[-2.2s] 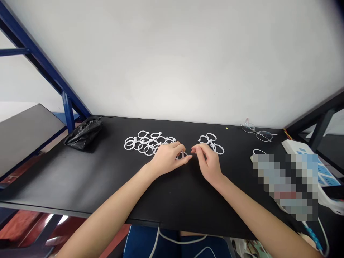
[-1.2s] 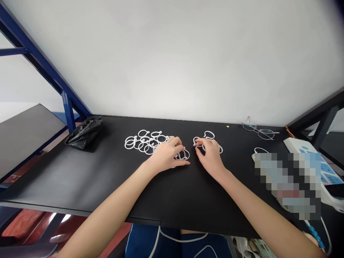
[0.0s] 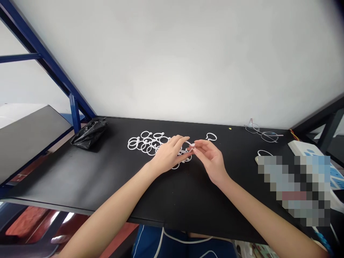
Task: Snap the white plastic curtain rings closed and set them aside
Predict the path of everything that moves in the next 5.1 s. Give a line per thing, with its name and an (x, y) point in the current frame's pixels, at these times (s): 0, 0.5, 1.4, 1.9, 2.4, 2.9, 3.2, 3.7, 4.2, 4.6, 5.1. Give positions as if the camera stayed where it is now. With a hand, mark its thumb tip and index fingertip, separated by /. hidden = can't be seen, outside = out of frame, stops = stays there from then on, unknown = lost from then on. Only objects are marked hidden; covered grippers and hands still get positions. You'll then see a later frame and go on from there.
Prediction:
white plastic curtain ring: (187, 146) (187, 148) (185, 151) (186, 152) (186, 155) stops
left hand: (192, 153)/(190, 138) (192, 157)/(192, 142) (192, 151)/(191, 153) (191, 154)/(192, 157) (195, 152)/(193, 160) (192, 155)/(191, 160) (192, 156)/(190, 162) (193, 153)/(191, 160) (186, 153)/(180, 152) (187, 154)/(180, 150) (188, 152)/(179, 146)
right hand: (194, 149)/(195, 144) (195, 147)/(194, 142) (197, 154)/(197, 165) (196, 157)/(197, 167) (196, 160)/(196, 170) (197, 160)/(197, 170) (196, 161)/(196, 172) (198, 157)/(196, 166) (199, 151)/(199, 138) (202, 148)/(200, 139) (200, 145)/(201, 143)

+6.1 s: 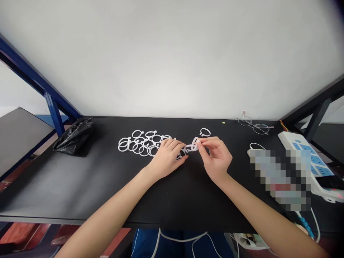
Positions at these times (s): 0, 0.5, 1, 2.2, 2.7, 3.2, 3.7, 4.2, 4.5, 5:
white plastic curtain ring: (190, 148) (185, 147) (179, 138) (177, 148) (173, 148) (176, 151) (172, 145) (171, 144) (175, 148) (176, 151)
white plastic curtain ring: (195, 143) (193, 144) (191, 138) (183, 155) (181, 156) (189, 147) (204, 143) (205, 147) stops
left hand: (187, 156)/(188, 148) (183, 145)/(182, 148) (175, 135)/(176, 145) (188, 155)/(189, 146) (186, 152)/(183, 149) (188, 158)/(185, 154) (182, 146)/(180, 149) (176, 137)/(179, 150) (182, 144)/(183, 154) (183, 146)/(185, 157)
right hand: (199, 145)/(202, 146) (198, 146)/(200, 148) (198, 144)/(199, 143) (189, 155)/(189, 150) (188, 154)/(187, 145) (194, 144)/(190, 143) (205, 141)/(201, 135) (200, 143)/(197, 142) (184, 159)/(184, 164) (187, 159)/(189, 169)

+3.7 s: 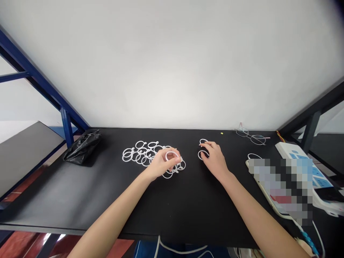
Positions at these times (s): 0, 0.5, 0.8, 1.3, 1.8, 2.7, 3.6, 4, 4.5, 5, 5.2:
white plastic curtain ring: (172, 156) (171, 155) (175, 159) (176, 162) (175, 161) (173, 156) (173, 155) (173, 155) hidden hidden hidden
white plastic curtain ring: (203, 154) (203, 158) (203, 158) (203, 158) (203, 158) (203, 158) (198, 160) (196, 161) (182, 163) (180, 160) (182, 160)
left hand: (181, 158)/(179, 160) (176, 149)/(179, 161) (181, 156)/(183, 165) (182, 157)/(184, 167) (182, 157)/(181, 166) (176, 157)/(176, 154) (176, 155)/(174, 152) (175, 155)/(175, 153) (184, 157)/(185, 158) (176, 152)/(176, 153) (178, 155)/(178, 155)
right hand: (204, 152)/(200, 146) (198, 155)/(196, 153) (184, 169)/(184, 175) (186, 170)/(188, 179) (185, 169)/(185, 178) (192, 160)/(187, 153) (194, 160)/(188, 157) (196, 161)/(186, 157) (188, 171)/(181, 177) (189, 165)/(187, 166) (191, 152)/(194, 168)

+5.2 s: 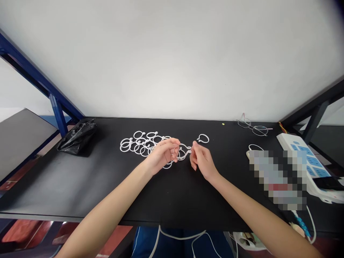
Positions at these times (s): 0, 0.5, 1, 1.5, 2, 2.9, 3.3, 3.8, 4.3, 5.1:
white plastic curtain ring: (204, 138) (204, 138) (204, 138) (204, 138) (204, 138) (204, 138) (201, 139) (195, 141) (183, 151) (183, 153)
left hand: (179, 145)/(179, 144) (187, 155)/(189, 157) (192, 154)/(187, 155) (190, 152)/(185, 156) (189, 155)/(185, 158) (183, 157)/(187, 156) (184, 156)/(190, 150) (183, 157)/(189, 151) (186, 156)/(188, 144) (191, 159)/(188, 149)
right hand: (192, 142)/(194, 158) (187, 143)/(199, 160) (188, 145)/(193, 163) (191, 146)/(193, 165) (190, 147)/(193, 165) (193, 142)/(193, 146) (192, 148)/(188, 143) (195, 146)/(189, 146) (188, 159)/(186, 163) (190, 154)/(191, 155)

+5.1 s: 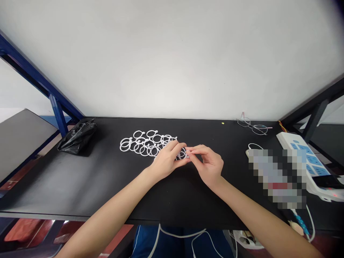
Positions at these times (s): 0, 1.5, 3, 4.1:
pile of white curtain rings: (148, 145) (148, 145) (169, 142) (195, 142)
left hand: (190, 158)/(187, 148) (159, 131)/(153, 125) (172, 146)/(171, 133) (181, 145)/(176, 131)
right hand: (189, 154)/(190, 155) (182, 152)/(185, 139) (172, 151)/(172, 140) (201, 140)/(202, 136)

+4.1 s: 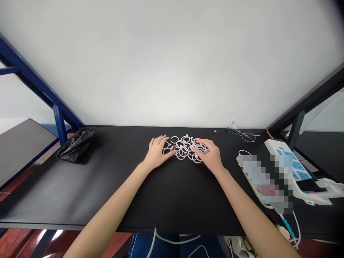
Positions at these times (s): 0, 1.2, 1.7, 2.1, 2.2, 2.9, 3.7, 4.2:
small bunch of white curtain rings: hidden (157, 145) (166, 149) (164, 147) (163, 147) (151, 151) (152, 146) (155, 151)
left hand: (176, 151)/(171, 139) (163, 141)/(160, 140) (166, 139)/(170, 142) (163, 137)/(170, 139) (159, 133)/(170, 141) (146, 144)/(142, 150) (157, 140)/(151, 148) (165, 151)/(160, 139)
right hand: (194, 147)/(195, 143) (175, 149)/(171, 149) (172, 146)/(167, 146) (176, 140)/(171, 141) (176, 139)/(171, 140) (148, 161)/(152, 151) (146, 153)/(157, 148) (151, 153)/(155, 154)

